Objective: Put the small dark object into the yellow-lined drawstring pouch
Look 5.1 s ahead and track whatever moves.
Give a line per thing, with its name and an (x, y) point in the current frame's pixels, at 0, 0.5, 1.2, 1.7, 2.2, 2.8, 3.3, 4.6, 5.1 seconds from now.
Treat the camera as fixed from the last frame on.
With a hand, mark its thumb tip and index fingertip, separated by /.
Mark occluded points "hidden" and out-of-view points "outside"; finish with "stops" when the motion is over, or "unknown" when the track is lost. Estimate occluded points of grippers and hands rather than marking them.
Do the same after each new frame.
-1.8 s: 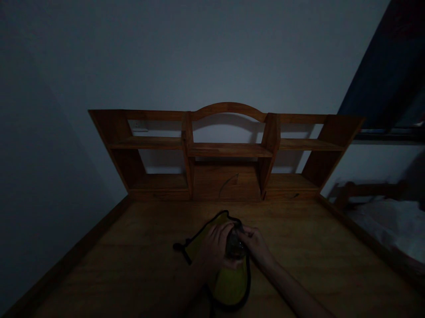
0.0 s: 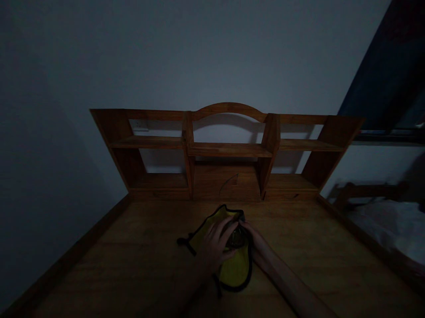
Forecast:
left hand: (233, 247)/(237, 223) (233, 249)/(239, 224) (237, 255)/(238, 224) (239, 256)/(233, 220) (240, 257)/(236, 222) (238, 257)/(234, 222) (238, 260)/(236, 223) (232, 246)/(226, 213) (235, 251)/(235, 221)
right hand: (241, 223)/(236, 221) (241, 226)/(237, 219) (239, 225)/(236, 219) (237, 226)/(235, 219) (239, 225)/(236, 219) (239, 225)/(235, 219) (240, 224)/(234, 221) (238, 232)/(236, 216) (236, 237)/(234, 223)

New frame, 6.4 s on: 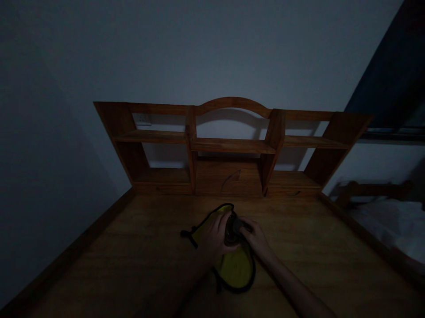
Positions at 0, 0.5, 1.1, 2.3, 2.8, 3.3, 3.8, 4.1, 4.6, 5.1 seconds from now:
yellow fabric pouch with black trim: (225, 250) (222, 255) (221, 257) stops
left hand: (237, 242)/(231, 213) (242, 251)/(238, 219) stops
right hand: (240, 228)/(234, 219) (238, 231)/(233, 222) (239, 230)/(232, 223) (235, 229)/(234, 229) (238, 226)/(234, 224) (243, 228)/(237, 226) (241, 224)/(235, 226) (239, 224)/(231, 222) (236, 230)/(232, 223) (241, 224)/(235, 225)

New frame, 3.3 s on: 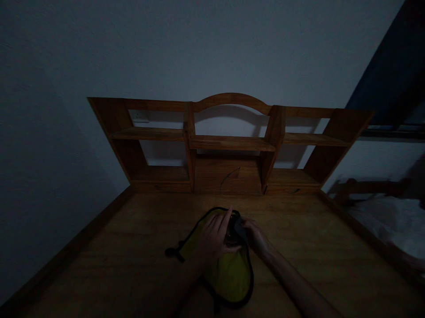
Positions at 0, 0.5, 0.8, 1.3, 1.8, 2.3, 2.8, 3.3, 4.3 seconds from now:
yellow fabric pouch with black trim: (218, 257) (218, 258) (218, 258) (218, 256) (218, 256) (219, 256) (219, 257) (222, 249) (222, 250)
left hand: (241, 245)/(231, 209) (240, 244)/(230, 209) (239, 244)/(229, 208) (241, 247)/(235, 212) (240, 246)/(234, 211) (241, 247)/(234, 211) (238, 248)/(237, 216) (239, 247)/(242, 220) (237, 246)/(235, 218)
right hand: (242, 226)/(235, 224) (239, 222)/(234, 223) (237, 222)/(230, 220) (235, 228)/(230, 221) (240, 222)/(233, 222) (235, 224)/(230, 217) (236, 226)/(232, 218) (237, 226)/(237, 218) (238, 226)/(237, 213)

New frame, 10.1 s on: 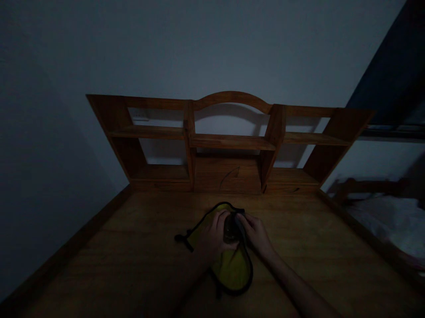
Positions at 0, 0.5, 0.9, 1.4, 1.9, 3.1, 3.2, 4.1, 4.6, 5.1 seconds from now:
small dark glossy glass object: (231, 229) (226, 222) (226, 221) (228, 222) (229, 223) (230, 227) (231, 227) (232, 229) (231, 225) (230, 224)
left hand: (235, 239)/(230, 214) (231, 228)/(222, 209) (227, 227)/(221, 207) (227, 228)/(228, 209) (233, 233)/(227, 208) (230, 233)/(237, 214) (230, 233)/(237, 215) (230, 232)/(241, 220) (228, 231)/(238, 216) (227, 229)/(236, 214)
right hand: (239, 217)/(235, 220) (239, 222)/(232, 215) (237, 227)/(230, 215) (237, 223)/(232, 214) (240, 218)/(234, 220) (237, 225)/(233, 220) (237, 225)/(235, 222) (236, 225)/(233, 223) (236, 222)/(235, 222) (239, 222)/(237, 222)

